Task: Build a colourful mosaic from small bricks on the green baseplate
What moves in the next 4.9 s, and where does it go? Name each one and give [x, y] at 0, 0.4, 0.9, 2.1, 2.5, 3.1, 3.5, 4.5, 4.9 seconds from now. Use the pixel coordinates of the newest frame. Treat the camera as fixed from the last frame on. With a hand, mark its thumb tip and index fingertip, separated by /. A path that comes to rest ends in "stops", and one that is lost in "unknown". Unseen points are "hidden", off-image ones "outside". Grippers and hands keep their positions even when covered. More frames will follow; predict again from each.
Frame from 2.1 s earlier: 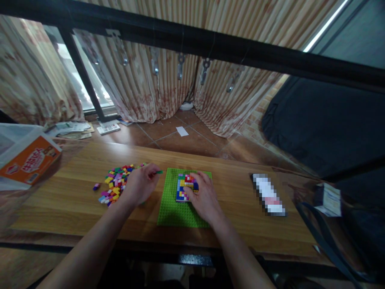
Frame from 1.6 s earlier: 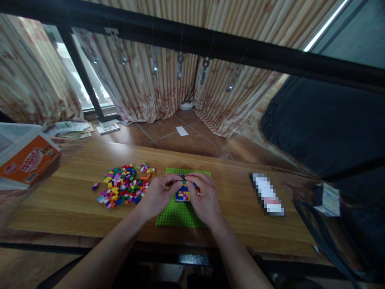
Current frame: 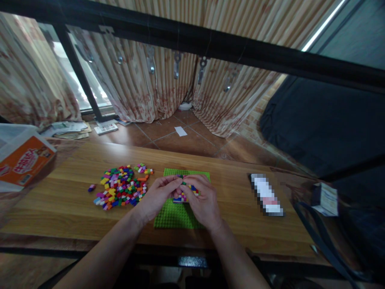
left hand: [184, 181]/[182, 188] [183, 184]/[178, 192] [183, 184]/[182, 184] [180, 184]/[181, 184] [177, 184]/[178, 183] [177, 186]/[179, 186] [177, 186]/[180, 186] [182, 187]/[183, 181] [183, 190]/[187, 181]
right hand: [182, 185]/[179, 185] [181, 187]/[177, 188] [188, 185]/[182, 181] [192, 180]/[187, 177] [201, 177]/[195, 174] [195, 184]/[194, 185] [194, 183]/[195, 181] [197, 179]/[195, 177] [185, 186]/[179, 184]

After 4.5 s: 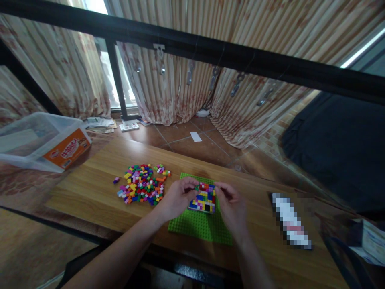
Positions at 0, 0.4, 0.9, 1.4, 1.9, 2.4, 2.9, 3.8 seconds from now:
left hand: [200, 194]/[201, 188] [200, 197]/[205, 188] [201, 197]/[206, 188] [193, 187]/[195, 180] [190, 189]/[193, 185] [192, 194]/[195, 188] [175, 185]/[179, 184] [157, 181]/[161, 182]
right hand: [216, 188]/[213, 186] [203, 194]/[197, 190] [204, 195]/[198, 195] [223, 187]/[220, 187] [212, 192]/[209, 193] [211, 192]/[211, 190] [210, 191]/[211, 189] [216, 188]/[216, 186]

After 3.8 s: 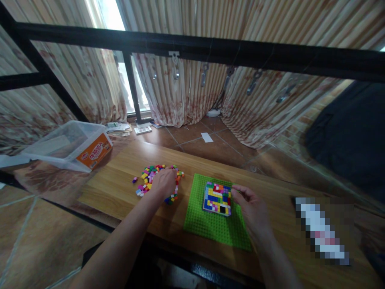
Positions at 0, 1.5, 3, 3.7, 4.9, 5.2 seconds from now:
small orange brick: hidden [208, 186] [210, 190] [212, 192] stops
left hand: [171, 181]/[175, 182] [211, 188]/[210, 189] [213, 192]/[213, 194] [217, 197]/[217, 197] stops
right hand: [232, 190]/[231, 188] [240, 191]/[240, 191] [227, 197]/[228, 188] [227, 196]/[228, 188] [228, 192]/[225, 186] [228, 193]/[225, 187]

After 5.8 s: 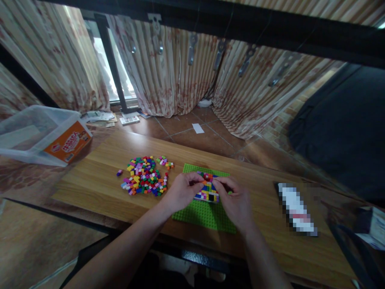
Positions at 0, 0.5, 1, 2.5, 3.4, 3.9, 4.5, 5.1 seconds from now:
left hand: [206, 186]/[207, 187] [209, 188]/[210, 188] [210, 190]/[211, 192] [202, 185]/[204, 188] [200, 184]/[205, 186] [205, 185]/[211, 179] [201, 182]/[204, 177] [201, 184]/[205, 180]
right hand: [214, 182]/[211, 183] [208, 186]/[206, 186] [210, 186]/[208, 189] [214, 185]/[218, 184] [221, 181]/[222, 182] [208, 186]/[203, 183] [220, 182]/[218, 183] [215, 185]/[213, 188]

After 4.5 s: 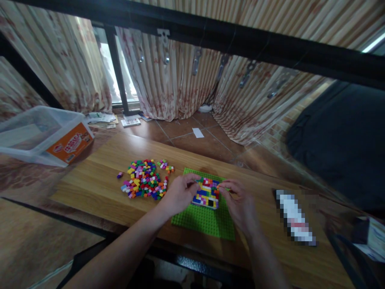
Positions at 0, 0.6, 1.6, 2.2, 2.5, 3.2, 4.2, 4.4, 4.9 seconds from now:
small orange brick: hidden hidden hidden hidden hidden [202, 186] [206, 198] [207, 198] [200, 186]
small lime green brick: hidden hidden hidden hidden hidden [205, 186] [207, 196] [209, 198] [230, 184]
left hand: [201, 187]/[204, 181] [201, 189]/[205, 185] [201, 190]/[205, 193] [168, 171]/[171, 170] [168, 170]/[169, 170] [205, 190]/[206, 188] [215, 205]/[207, 196] [215, 207]/[206, 197] [204, 191]/[204, 187]
right hand: [219, 187]/[217, 189] [215, 191]/[213, 193] [214, 185]/[217, 187] [213, 186]/[216, 187] [214, 186]/[217, 188] [208, 188]/[207, 184] [207, 196]/[207, 194] [210, 196]/[208, 194] [230, 183]/[226, 181]

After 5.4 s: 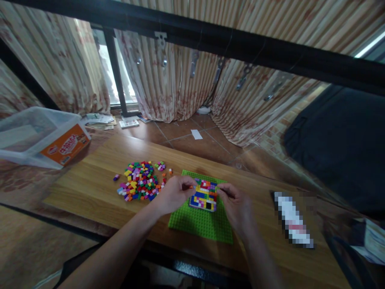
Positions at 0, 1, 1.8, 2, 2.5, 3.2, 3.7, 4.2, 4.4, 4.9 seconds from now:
small orange brick: [196, 197] [191, 216] [191, 216] [191, 216] [191, 216] hidden hidden [201, 203] [211, 194] [206, 188]
left hand: [197, 193]/[199, 194] [205, 207]/[211, 198] [206, 211]/[214, 206] [207, 212]/[215, 207] [207, 208]/[213, 203] [196, 181]/[187, 193] [198, 185]/[194, 193] [197, 186]/[196, 192] stops
right hand: [217, 190]/[215, 190] [212, 192]/[210, 189] [216, 190]/[213, 190] [213, 188]/[215, 189] [211, 188]/[215, 188] [194, 217]/[190, 221] [196, 219]/[192, 222] [204, 206]/[201, 205] [215, 195]/[210, 192] [209, 189]/[207, 188]

